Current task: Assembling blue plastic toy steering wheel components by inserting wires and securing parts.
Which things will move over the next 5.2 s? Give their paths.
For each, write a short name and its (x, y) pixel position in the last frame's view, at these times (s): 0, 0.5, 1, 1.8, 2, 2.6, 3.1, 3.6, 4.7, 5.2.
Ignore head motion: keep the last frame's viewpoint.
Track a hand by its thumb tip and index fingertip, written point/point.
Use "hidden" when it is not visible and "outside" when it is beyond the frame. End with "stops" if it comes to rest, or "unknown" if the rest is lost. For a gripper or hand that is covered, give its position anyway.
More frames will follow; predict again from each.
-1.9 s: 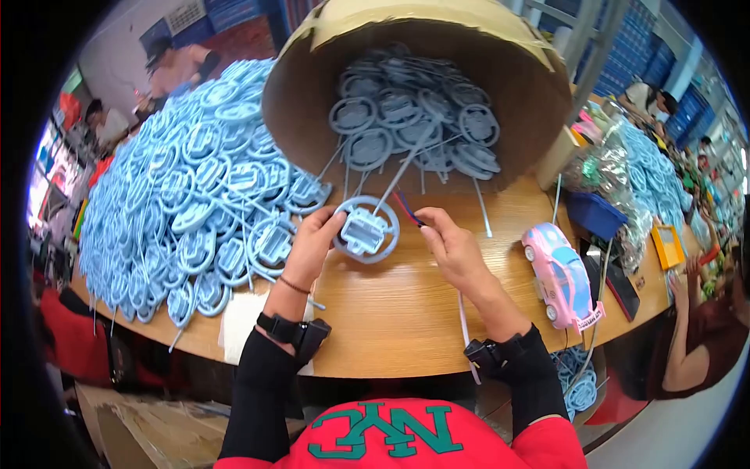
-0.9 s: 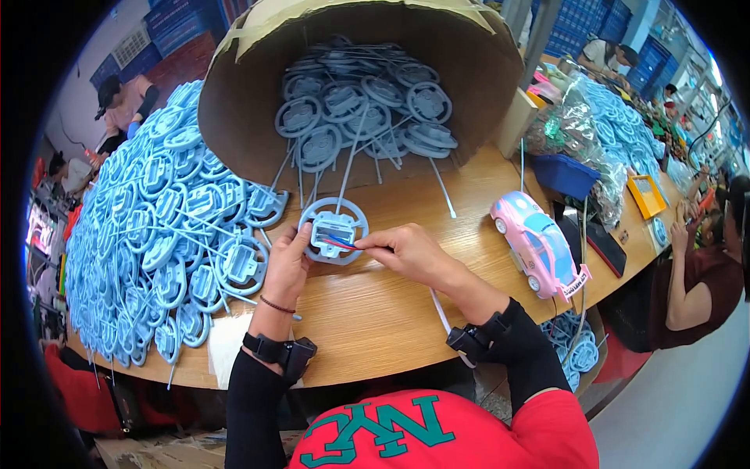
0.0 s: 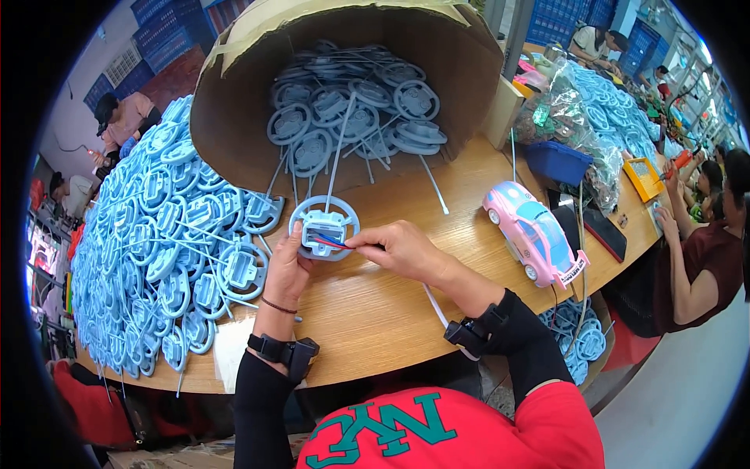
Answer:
red and blue wire probe: (340, 245) (343, 243) (346, 223) (361, 202) (399, 169) (346, 235) (338, 243) (338, 244) (440, 181) (389, 186)
blue toy steering wheel: (325, 229) (127, 315) hidden hidden hidden hidden hidden hidden hidden hidden
blue toy steering wheel: (311, 152) (311, 152) (311, 152) (360, 231) (368, 209) (320, 221) (322, 229) (322, 227) hidden hidden
blue toy steering wheel: (421, 134) (421, 134) (421, 134) (421, 134) (421, 134) (421, 134) (421, 134) (421, 134) (423, 141) (328, 200)
left hand: (293, 222)/(309, 217) (129, 344)/(119, 320) (249, 192)/(247, 177) (337, 237)/(341, 227) (283, 208)/(300, 187) (294, 219)/(304, 211) (295, 222)/(308, 218) (292, 218)/(317, 214) unknown
right hand: (361, 251)/(352, 245) (365, 251)/(352, 240) (368, 235)/(358, 224) (373, 223)/(376, 207) (397, 192)/(393, 188) (373, 240)/(360, 232) (367, 247)/(352, 237) (364, 249)/(351, 241) (435, 191)/(443, 188) (391, 208)/(393, 208)

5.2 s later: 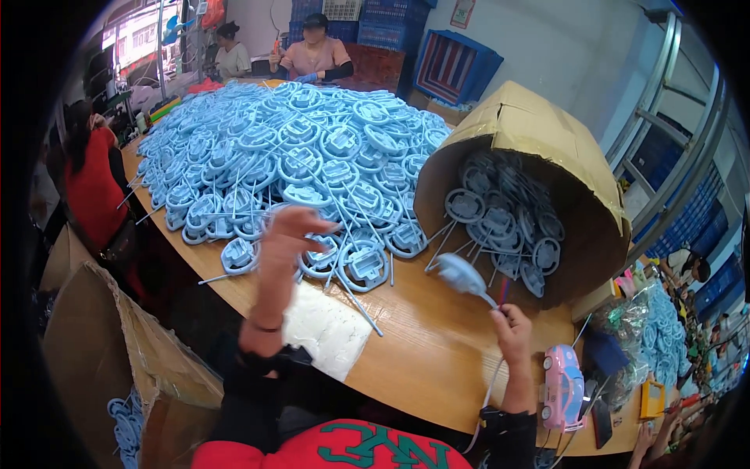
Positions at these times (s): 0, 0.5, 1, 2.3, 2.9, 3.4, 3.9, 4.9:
red and blue wire probe: (504, 298) (514, 303) (459, 317) (445, 318) (447, 317) (497, 303) (537, 289) (451, 310)
blue toy steering wheel: (462, 276) (460, 311) (440, 294) (442, 299) (445, 297) (148, 224) hidden hidden
blue toy steering wheel: (532, 279) (532, 279) (532, 279) (532, 279) (532, 279) (532, 279) (531, 277) (442, 284)
left hand: (300, 241)/(312, 215) (452, 317)/(460, 303) (430, 278)/(434, 277) (427, 278)/(436, 284) (431, 275)/(442, 285) (128, 269)/(126, 213) (327, 229)/(347, 226) (430, 279)/(437, 275)
right hand: (495, 313)/(495, 313) (501, 318)/(498, 319) (469, 329)/(468, 321) (451, 332)/(456, 328) (452, 330)/(456, 325) (488, 307)/(496, 296) (528, 289)/(537, 281) (464, 324)/(464, 317)

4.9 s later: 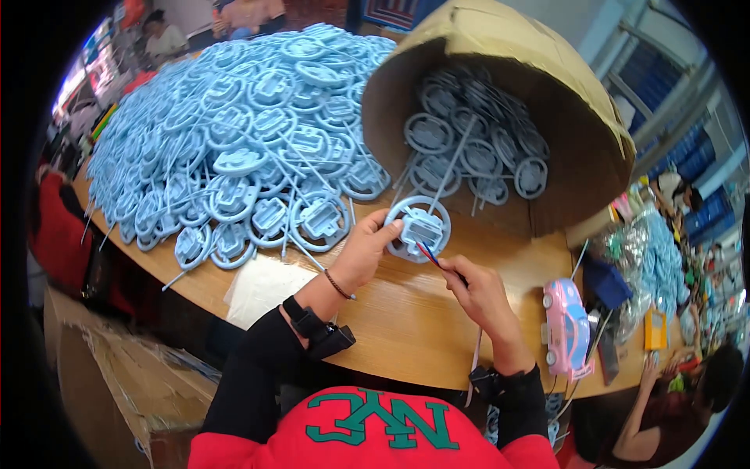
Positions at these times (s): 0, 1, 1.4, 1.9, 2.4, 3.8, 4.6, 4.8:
red and blue wire probe: (432, 258) (427, 266) (429, 268) (426, 266) (467, 233) (482, 216) (415, 245) (415, 240)
blue toy steering wheel: (417, 229) (423, 244) (426, 246) (424, 243) (131, 202) hidden hidden hidden
blue toy steering wheel: (435, 175) (435, 175) (435, 175) (435, 175) (435, 175) (399, 208) (412, 225) (410, 229)
left hand: (402, 224)/(411, 217) (396, 227)/(405, 224) (399, 223)/(417, 230) (397, 218)/(414, 226) (127, 243)/(116, 208) (367, 188)/(384, 191) (386, 204)/(394, 204) (389, 207)/(398, 210)
right hand: (450, 273)/(449, 264) (438, 280)/(443, 272) (440, 282)/(444, 275) (438, 281)/(441, 273) (456, 247)/(462, 237) (480, 229)/(479, 207) (433, 264)/(420, 241) (432, 264)/(418, 241)

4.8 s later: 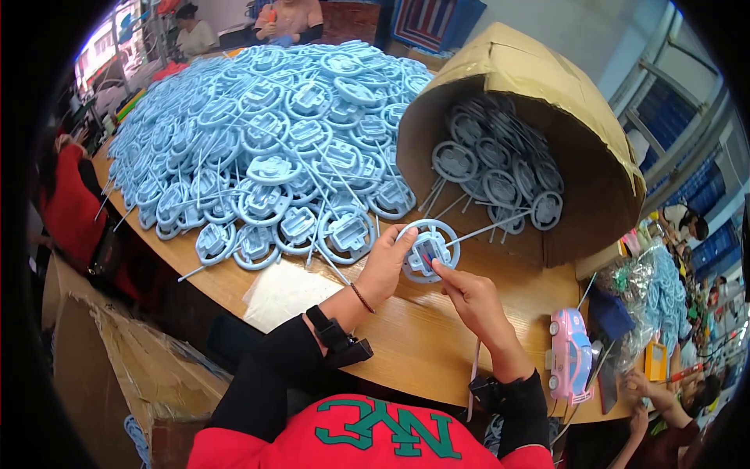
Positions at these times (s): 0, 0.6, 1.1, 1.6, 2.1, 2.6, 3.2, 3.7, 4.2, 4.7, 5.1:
red and blue wire probe: (434, 261) (420, 263) (430, 262) (426, 265) (426, 261) (439, 279) (458, 241) (507, 313) hidden hidden hidden
blue toy steering wheel: (427, 251) (415, 251) (411, 249) (410, 250) (415, 245) (81, 238) hidden hidden hidden hidden hidden
left hand: (411, 229)/(418, 232) (400, 232)/(412, 230) (407, 232)/(424, 239) (399, 232)/(419, 237) (403, 232)/(416, 234) (82, 295)/(80, 242) (409, 245)/(426, 226) (506, 235)/(563, 196) outside outside outside
right hand: (447, 285)/(436, 263) (431, 284)/(425, 260) (438, 281)/(431, 264) (435, 287)/(428, 271) (438, 286)/(430, 270) (443, 293)/(434, 272) (463, 270)/(462, 237) (644, 320)/(658, 243) (650, 369)/(655, 308) (651, 379)/(685, 287) (621, 413)/(664, 348)

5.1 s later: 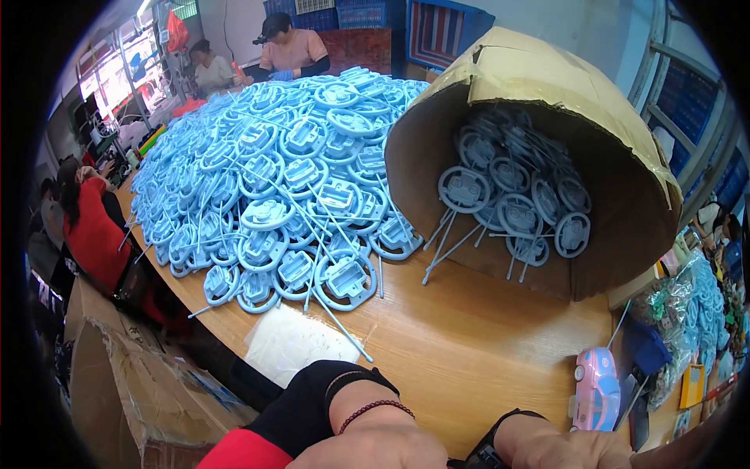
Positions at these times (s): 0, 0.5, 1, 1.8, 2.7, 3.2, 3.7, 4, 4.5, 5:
right hand: outside/(687, 439) outside unknown

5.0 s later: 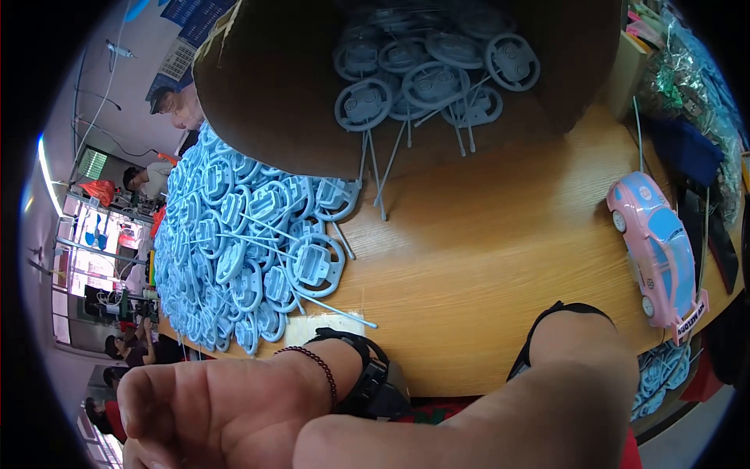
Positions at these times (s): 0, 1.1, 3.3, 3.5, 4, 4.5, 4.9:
red and blue wire probe: hidden hidden (445, 169) (453, 163) (432, 188) (434, 200) (418, 241)
blue toy steering wheel: (363, 104) (363, 104) (368, 106) (367, 113) (421, 237) (404, 219) (397, 219)
right hand: (626, 462)/(647, 411) outside (461, 190)/(461, 187) (467, 186)/(466, 183) (447, 213)/(448, 213) (451, 218)/(442, 198) (452, 253)/(414, 233)

